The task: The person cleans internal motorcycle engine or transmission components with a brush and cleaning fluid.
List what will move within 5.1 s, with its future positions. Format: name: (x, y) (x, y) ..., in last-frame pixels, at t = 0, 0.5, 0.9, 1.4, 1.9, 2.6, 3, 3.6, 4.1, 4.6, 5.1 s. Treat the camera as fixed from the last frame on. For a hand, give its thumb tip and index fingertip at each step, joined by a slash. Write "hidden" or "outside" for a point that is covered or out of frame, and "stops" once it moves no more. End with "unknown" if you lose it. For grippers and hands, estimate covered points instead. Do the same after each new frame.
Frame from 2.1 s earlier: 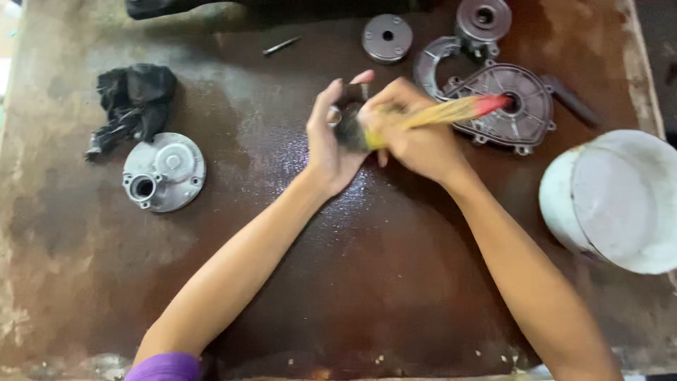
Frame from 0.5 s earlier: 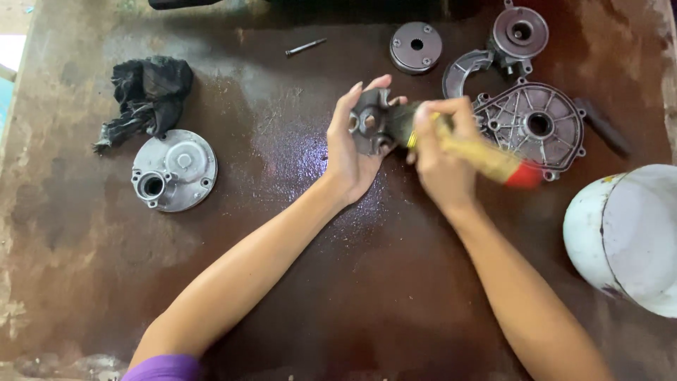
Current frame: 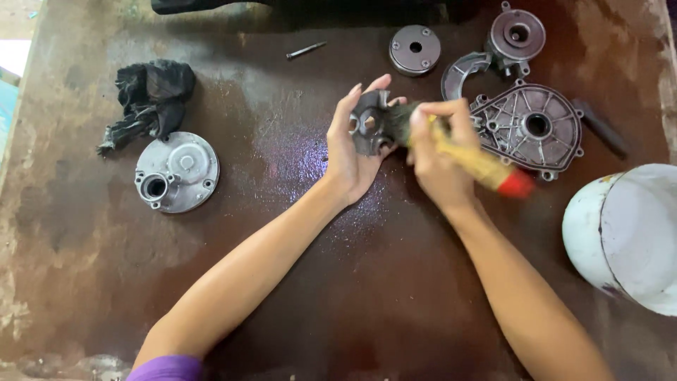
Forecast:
yellow paintbrush with red tip: (453, 151) (448, 146) (431, 182) (443, 170) (447, 166) (428, 173) (445, 152) (425, 165) (434, 168) (425, 170) (420, 171)
left hand: (352, 91)/(386, 78) (362, 91)/(407, 86) (356, 94)/(398, 89) (347, 94)/(384, 85) (348, 94)/(386, 91) (353, 95)/(390, 91) (353, 92)/(391, 88) (345, 94)/(382, 87) (339, 92)/(376, 86) (340, 90)/(376, 88) (349, 92)/(387, 93)
right hand: (418, 118)/(423, 118) (409, 121)/(414, 118) (381, 150)/(385, 139) (395, 137)/(402, 127) (393, 140)/(398, 136) (400, 129)/(405, 124) (400, 128)/(404, 124) (389, 132)/(391, 123) (403, 125)/(409, 121) (388, 135)/(395, 130) (397, 126)/(404, 115)

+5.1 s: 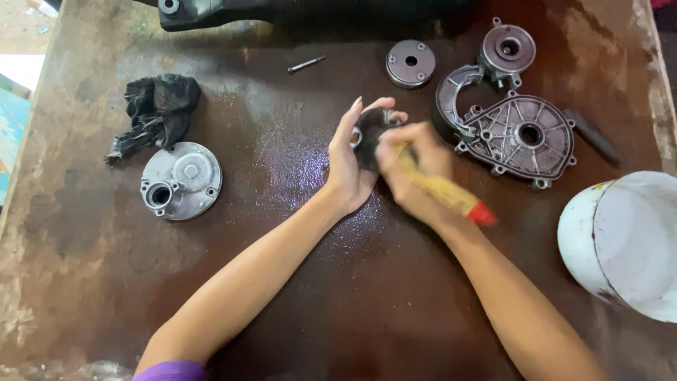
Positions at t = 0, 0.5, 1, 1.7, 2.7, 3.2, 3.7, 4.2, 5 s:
yellow paintbrush with red tip: (423, 180) (435, 169) (451, 162) (455, 149) (442, 168) (436, 159) (441, 158) (439, 163) (444, 156)
left hand: (354, 103)/(390, 104) (353, 102)/(391, 100) (346, 104)/(382, 97) (342, 103)/(377, 100) (347, 104)/(380, 98) (356, 104)/(392, 101) (359, 101)/(405, 104) (352, 102)/(395, 102) (354, 106)/(392, 102)
right hand: (400, 136)/(407, 126) (408, 129)/(413, 127) (415, 128)/(419, 125) (404, 134)/(410, 130) (400, 136)/(407, 132) (399, 133)/(407, 124) (396, 136)/(401, 125) (387, 147)/(389, 142) (395, 139)/(397, 132)

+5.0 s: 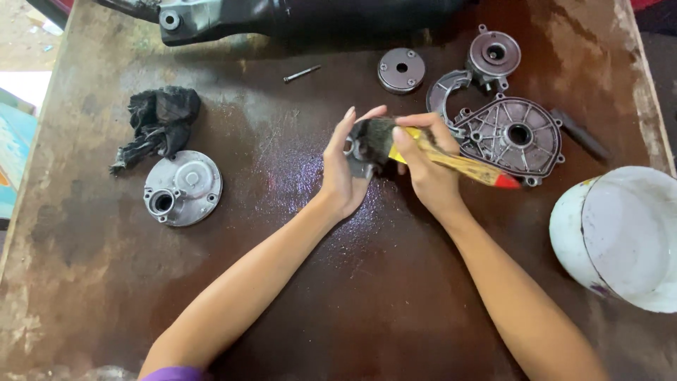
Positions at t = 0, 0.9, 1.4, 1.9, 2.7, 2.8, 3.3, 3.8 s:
yellow paintbrush with red tip: (436, 159) (408, 187) (425, 178) (440, 157) (432, 165) (418, 181) (427, 172) (434, 164)

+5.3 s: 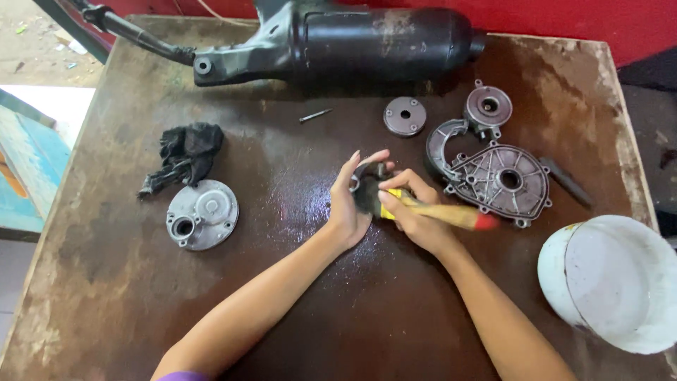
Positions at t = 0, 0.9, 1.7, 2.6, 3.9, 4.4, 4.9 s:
yellow paintbrush with red tip: (423, 210) (430, 201) (431, 203) (430, 202) (448, 192) (441, 188) (430, 198)
left hand: (354, 155)/(386, 154) (350, 153)/(384, 150) (351, 154)/(385, 153) (355, 153)/(389, 152) (344, 150)/(382, 149) stops
right hand: (382, 199)/(385, 192) (384, 191)/(385, 185) (383, 192)/(382, 186) (400, 176)/(400, 169) (402, 179)/(399, 175) (394, 178)/(391, 177) (384, 190)/(383, 185)

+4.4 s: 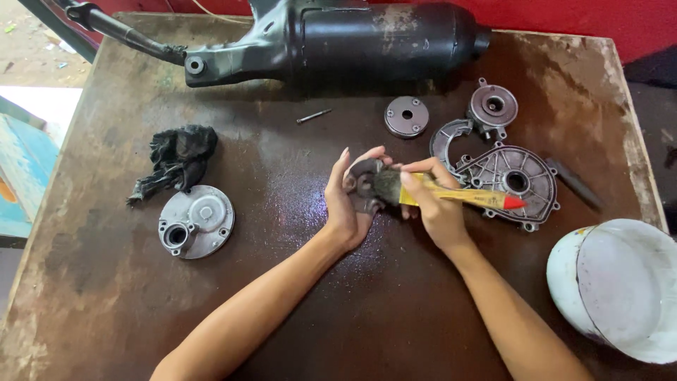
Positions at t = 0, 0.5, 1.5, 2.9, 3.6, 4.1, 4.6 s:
yellow paintbrush with red tip: (446, 195) (435, 205) (426, 215) (451, 201) (442, 218) (440, 215) outside
three-lobed metal variator ramp plate: (366, 186) (368, 187) (368, 187) (356, 181) (368, 167) (389, 169) (368, 178)
left hand: (342, 151)/(382, 150) (346, 152)/(385, 153) (348, 152)/(386, 151) (322, 151)/(353, 152) (331, 156)/(375, 153) (367, 155)/(391, 139) (335, 144)/(379, 147)
right hand: (398, 184)/(394, 182) (387, 195)/(386, 190) (378, 203)/(379, 189) (403, 191)/(400, 187) (410, 189)/(416, 178) (396, 190)/(395, 183) (592, 223)/(598, 217)

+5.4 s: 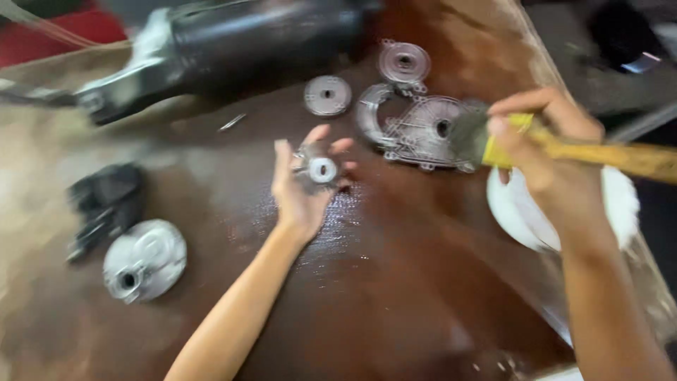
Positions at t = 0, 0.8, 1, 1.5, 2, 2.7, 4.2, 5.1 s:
yellow paintbrush with red tip: (566, 150) (374, 150) (377, 168) (380, 177) (382, 182) (374, 182) (374, 166) (376, 172)
three-lobed metal variator ramp plate: (320, 169) (314, 163) (304, 158) (301, 159) (298, 158) (303, 159) (299, 159) (296, 159)
left hand: (276, 141)/(324, 127) (280, 139)/(310, 117) (267, 139)/(299, 114) (257, 140)/(293, 113) (255, 139)/(292, 114) (260, 138)/(297, 115) (260, 135)/(293, 110) (251, 141)/(287, 115)
right hand: (497, 120)/(498, 117) (330, 127)/(332, 121) (327, 168)/(325, 163) (327, 170)/(329, 166) (334, 165)/(339, 160) (329, 175)/(329, 170) (330, 154)/(330, 141) (325, 168)/(323, 158)

